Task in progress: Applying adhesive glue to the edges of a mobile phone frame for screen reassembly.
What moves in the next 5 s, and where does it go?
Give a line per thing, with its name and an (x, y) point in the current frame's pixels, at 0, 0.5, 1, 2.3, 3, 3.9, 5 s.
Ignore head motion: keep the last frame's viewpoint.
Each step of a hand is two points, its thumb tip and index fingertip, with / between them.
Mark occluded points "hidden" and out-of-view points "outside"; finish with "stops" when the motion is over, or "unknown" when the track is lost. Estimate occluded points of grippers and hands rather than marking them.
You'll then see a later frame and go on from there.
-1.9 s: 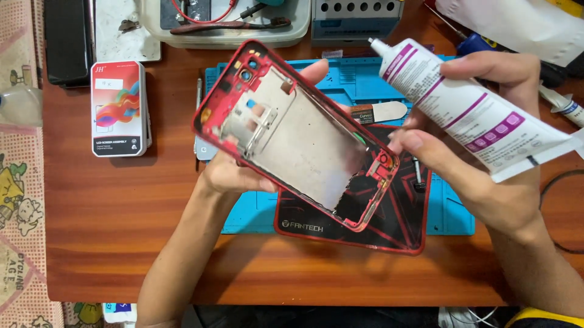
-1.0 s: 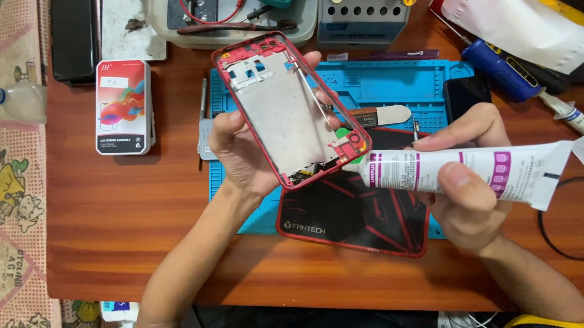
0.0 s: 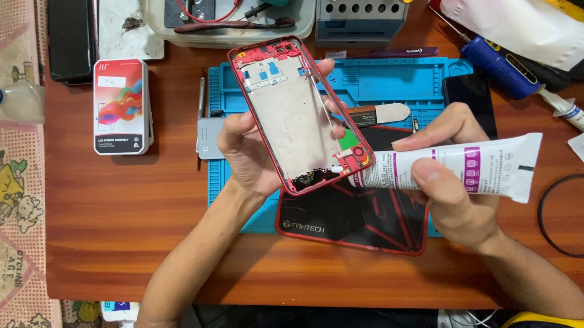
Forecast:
red phone frame with metal plate: (299, 116) (299, 115) (298, 115) (295, 114) (294, 114) (357, 161) (312, 148)
white and purple glue tube: (444, 169) (450, 169) (453, 168) (468, 159) (474, 107) (503, 136) (511, 123)
left hand: (251, 117)/(326, 63) (250, 117)/(327, 63) (250, 117)/(329, 62) (247, 116)/(329, 60) (278, 93)/(327, 101) (333, 166)/(347, 91) (271, 143)/(374, 89)
right hand: (420, 162)/(409, 152) (424, 164)/(416, 154) (428, 165)/(418, 151) (442, 155)/(431, 141) (457, 89)/(455, 84) (461, 138)/(528, 135) (521, 111)/(498, 98)

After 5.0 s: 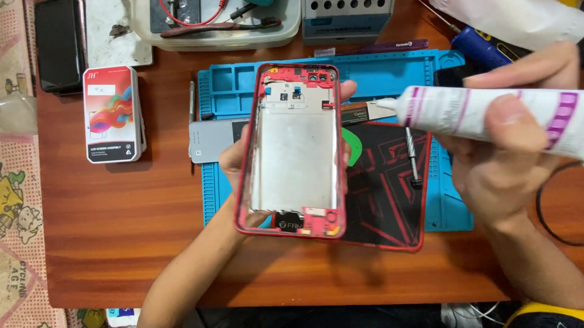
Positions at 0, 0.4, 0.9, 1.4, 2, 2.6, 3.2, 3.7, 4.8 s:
red phone frame with metal plate: (293, 150) (281, 146) (283, 143) (284, 145) (283, 146) (284, 147) (284, 147) (285, 148) (290, 152)
white and purple glue tube: (493, 117) (479, 124) (474, 121) (473, 122) (471, 126) (471, 128) (467, 131) (470, 136) (508, 118)
left hand: (248, 148)/(356, 87) (251, 131)/(331, 123) (254, 123)/(331, 118) (256, 123)/(333, 123) (256, 123)/(336, 124) (256, 124)/(334, 123) (257, 122)/(335, 123) (258, 122)/(335, 121) (253, 130)/(337, 121)
right hand: (501, 104)/(480, 91) (465, 108)/(455, 97) (447, 103)/(448, 87) (441, 102)/(444, 90) (440, 107)/(447, 94) (448, 108)/(447, 98) (442, 114)/(444, 101) (446, 120)/(444, 107) (531, 101)/(497, 95)

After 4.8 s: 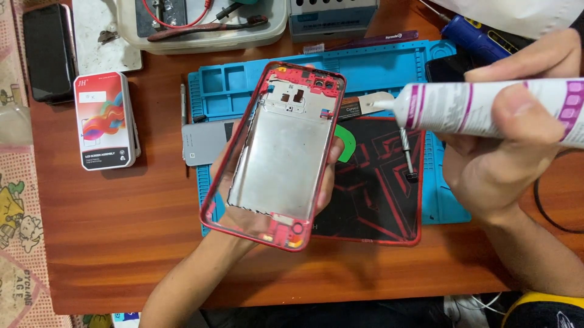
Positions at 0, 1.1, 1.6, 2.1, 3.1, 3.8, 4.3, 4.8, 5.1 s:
red phone frame with metal plate: (277, 153) (307, 152) (313, 157) (313, 156) (312, 155) (307, 145) (301, 146) (307, 159) (308, 159)
white and purple glue tube: (493, 109) (461, 91) (457, 93) (457, 96) (454, 97) (468, 84) (461, 84) (436, 93) (436, 93)
left hand: (239, 132)/(324, 119) (259, 156)/(322, 103) (264, 159)/(328, 103) (263, 158)/(324, 104) (262, 156)/(325, 105) (258, 147)/(310, 102) (265, 162)/(315, 111) (268, 172)/(326, 103) (266, 172)/(326, 108)
right hand: (513, 92)/(482, 87) (455, 72)/(442, 78) (451, 74)/(437, 79) (449, 80)/(436, 81) (445, 80)/(432, 86) (465, 65)/(451, 72) (458, 64)/(441, 77) (434, 74)/(417, 89) (432, 73)/(418, 89)

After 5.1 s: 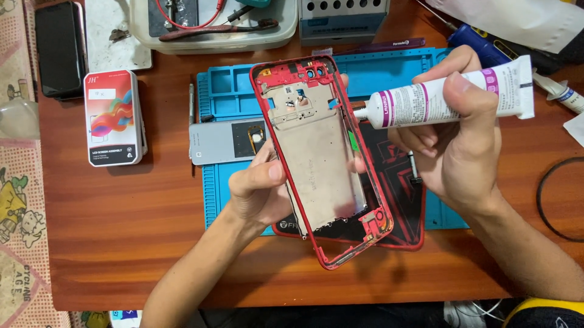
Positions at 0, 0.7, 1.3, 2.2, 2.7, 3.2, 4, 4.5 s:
red phone frame with metal plate: (320, 159) (320, 160) (319, 160) (320, 161) (319, 161) (320, 161) (318, 159) (312, 136)
white and purple glue tube: (450, 98) (449, 100) (452, 103) (453, 100) (452, 101) (454, 103) (452, 106) (458, 89)
left hand: (282, 170)/(338, 110) (280, 171)/(337, 97) (280, 171)/(339, 105) (279, 171)/(340, 90) (280, 170)/(337, 92) (277, 171)/(339, 89) (274, 165)/(340, 85) (271, 150)/(315, 104)
right hand: (448, 79)/(432, 94) (449, 78)/(432, 94) (448, 81)/(432, 98) (451, 78)/(435, 93) (451, 79)/(434, 97) (451, 82)/(434, 99) (447, 89)/(435, 102) (458, 68)/(443, 91)

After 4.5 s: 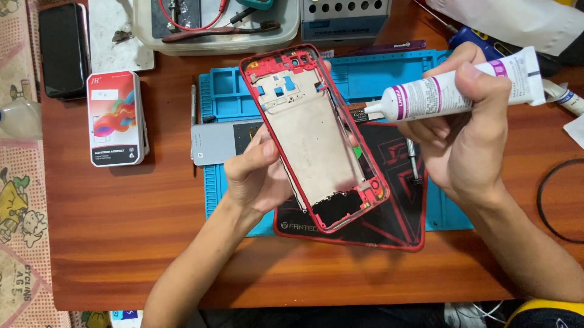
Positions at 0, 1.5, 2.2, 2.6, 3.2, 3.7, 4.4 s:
red phone frame with metal plate: (314, 137) (323, 150) stops
white and purple glue tube: (459, 91) (437, 97) (441, 100) (445, 101) (445, 100) (449, 102) (453, 104)
left hand: (273, 151)/(317, 105) (283, 159)/(323, 93) (285, 157)/(323, 90) (283, 157)/(321, 92) (283, 156)/(321, 94) (280, 158)/(325, 93) (278, 158)/(329, 83)
right hand: (459, 71)/(444, 92) (435, 78)/(420, 99) (434, 82)/(424, 95) (439, 82)/(427, 95) (439, 81)/(429, 92) (443, 82)/(432, 96) (447, 84)/(435, 100)

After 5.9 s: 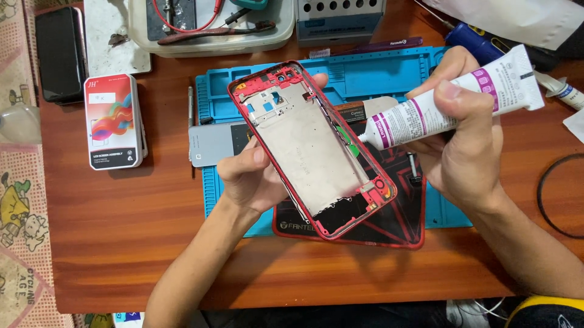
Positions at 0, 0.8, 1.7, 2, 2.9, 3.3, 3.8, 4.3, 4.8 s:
red phone frame with metal plate: (311, 149) (308, 146) (304, 138) (303, 137) (299, 132) (296, 130) (295, 128) (300, 126) (323, 119)
white and purple glue tube: (451, 105) (452, 107) (453, 108) (454, 109) (456, 111) (455, 113) (465, 114) (454, 59) (412, 83)
left hand: (265, 155)/(317, 79) (261, 153)/(314, 75) (256, 141)/(314, 75) (255, 140)/(313, 74) (252, 135)/(310, 72) (250, 133)/(307, 71) (250, 132)/(307, 68) (264, 124)/(309, 68) (282, 124)/(301, 85)
right hand: (444, 88)/(432, 104) (445, 90)/(432, 105) (443, 94)/(435, 108) (445, 94)/(437, 103) (445, 96)/(434, 110) (443, 97)/(432, 110) (452, 101)/(435, 114) (440, 52)/(440, 23) (369, 106)/(391, 62)

